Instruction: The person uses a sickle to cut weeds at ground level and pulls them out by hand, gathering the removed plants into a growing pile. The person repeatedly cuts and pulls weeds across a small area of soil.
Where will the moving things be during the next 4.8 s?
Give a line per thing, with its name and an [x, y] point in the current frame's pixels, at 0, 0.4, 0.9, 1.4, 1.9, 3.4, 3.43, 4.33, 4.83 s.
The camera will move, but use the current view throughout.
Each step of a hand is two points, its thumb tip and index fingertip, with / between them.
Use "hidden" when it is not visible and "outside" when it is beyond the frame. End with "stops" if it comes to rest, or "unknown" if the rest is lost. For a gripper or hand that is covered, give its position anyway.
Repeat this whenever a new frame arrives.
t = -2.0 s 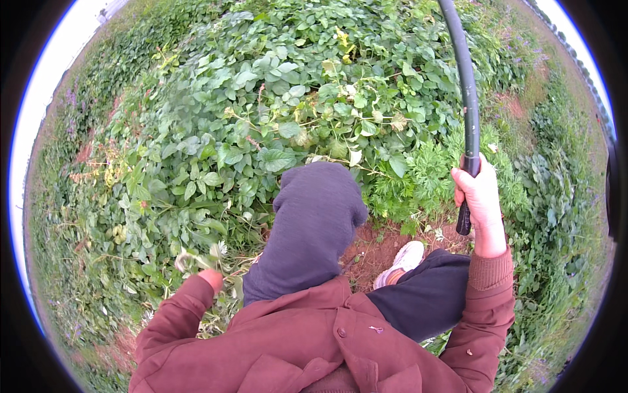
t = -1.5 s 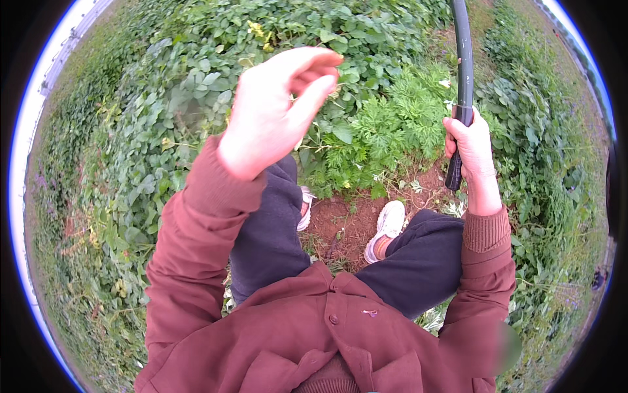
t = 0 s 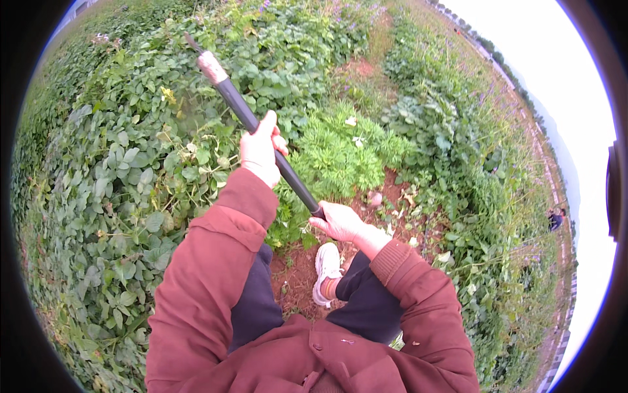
black-handled sickle: [249, 120] [277, 125] [256, 134] [221, 128] [231, 132] [258, 131] [258, 131] [279, 143] [284, 142]
bunch of feathery weeds with roots: hidden hidden hidden hidden hidden [390, 175] [395, 173] [332, 191] [335, 196]
left hand: [271, 110]/[271, 128] [293, 116]/[294, 132] [265, 115]/[269, 129] [236, 107]/[236, 126] [233, 107]/[233, 125] [261, 125]/[261, 141] [261, 125]/[262, 141] [285, 142]/[279, 155] [286, 141]/[286, 152]
right hand: [309, 222]/[321, 213] [337, 222]/[344, 207] [354, 208]/[362, 198] [359, 198]/[364, 193] [366, 208]/[371, 197] [378, 189]/[372, 195] [387, 183]/[380, 189] [328, 208]/[328, 200] [331, 203]/[326, 206]

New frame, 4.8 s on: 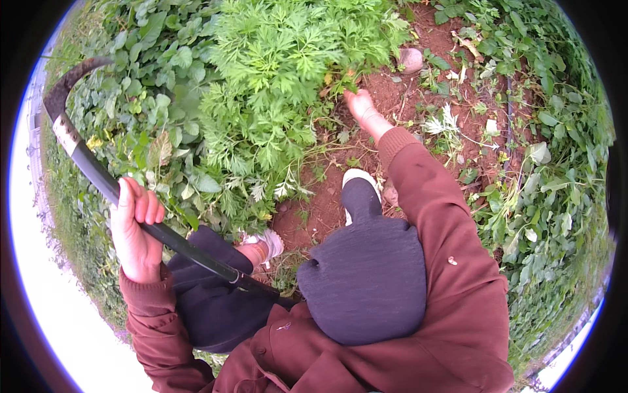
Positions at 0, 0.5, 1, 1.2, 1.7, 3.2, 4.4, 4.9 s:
black-handled sickle: [116, 194] [118, 190] [124, 194] [122, 195] [138, 150] [246, 37] [505, 145] [505, 145]
bunch of feathery weeds with roots: [345, 74] [432, 30] [325, 102] [331, 103] [468, 7] [336, 172] [119, 152] [98, 164]
left hand: [120, 181]/[133, 192] [119, 186]/[131, 207] [122, 185]/[134, 207] [119, 192]/[132, 212] [93, 240]/[106, 242] [212, 116]/[250, 103] [146, 148]/[175, 133] [116, 159]/[125, 155]
right hand: [342, 88]/[340, 93] [406, 56]/[406, 56] [338, 128]/[341, 121] [342, 118]/[337, 116] [478, 44]/[476, 62] [378, 244]/[403, 211] [174, 175]/[177, 145] [162, 175]/[162, 162]

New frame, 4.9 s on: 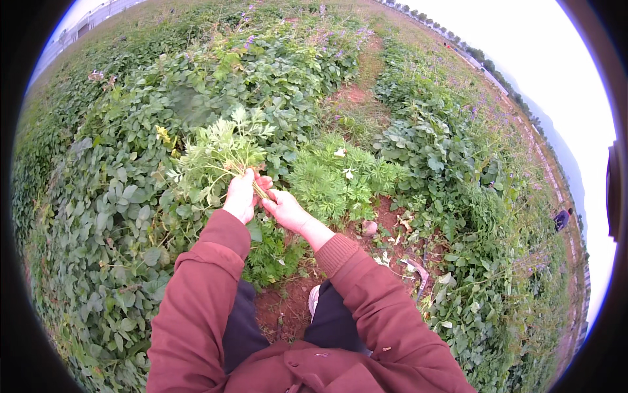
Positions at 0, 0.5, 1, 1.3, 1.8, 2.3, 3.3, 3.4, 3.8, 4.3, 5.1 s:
bunch of feathery weeds with roots: [228, 157] [223, 153] [222, 161] [213, 178] [259, 204] [261, 221] [266, 226] [267, 226] [262, 227] stops
handful of feathery green weeds: hidden hidden hidden hidden hidden [339, 242] [335, 228] [341, 215] [327, 237] [314, 244] [313, 245]
left hand: [250, 170]/[258, 175] [261, 170]/[271, 172] [271, 170]/[279, 175] [263, 162]/[270, 159] [255, 166]/[260, 169] [261, 176]/[265, 181] [271, 180]/[274, 189] [271, 181]/[274, 189] [265, 180]/[264, 188] [265, 179]/[266, 185] [262, 180]/[261, 186]
right hand: [263, 202]/[260, 198] [280, 183]/[280, 179] [279, 198]/[280, 188] [287, 193]/[287, 184] [332, 268]/[338, 264] [321, 266]/[323, 263] [330, 250]/[332, 255] [334, 235]/[334, 241] [323, 264]/[327, 249] [314, 254]/[318, 255] [308, 262]/[317, 249]

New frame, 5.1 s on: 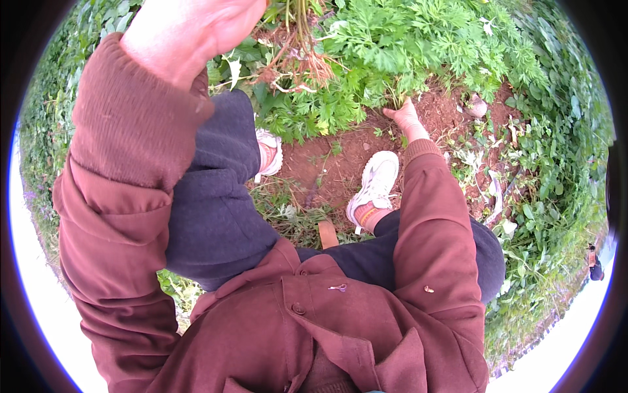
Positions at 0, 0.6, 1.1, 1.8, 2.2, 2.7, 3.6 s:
bunch of feathery weeds with roots: [299, 39] [304, 38] [313, 51] [316, 47] [315, 50] [319, 52] [288, 51]
handful of feathery green weeds: [397, 88] [387, 86] [420, 63] [383, 92] [392, 92] [383, 44] [363, 99]
right hand: [383, 109]/[400, 96] [377, 100]/[380, 100] [414, 79]/[417, 83] [377, 109]/[384, 114] [390, 110]/[394, 117] [372, 67]/[377, 77] [360, 120]/[365, 122]

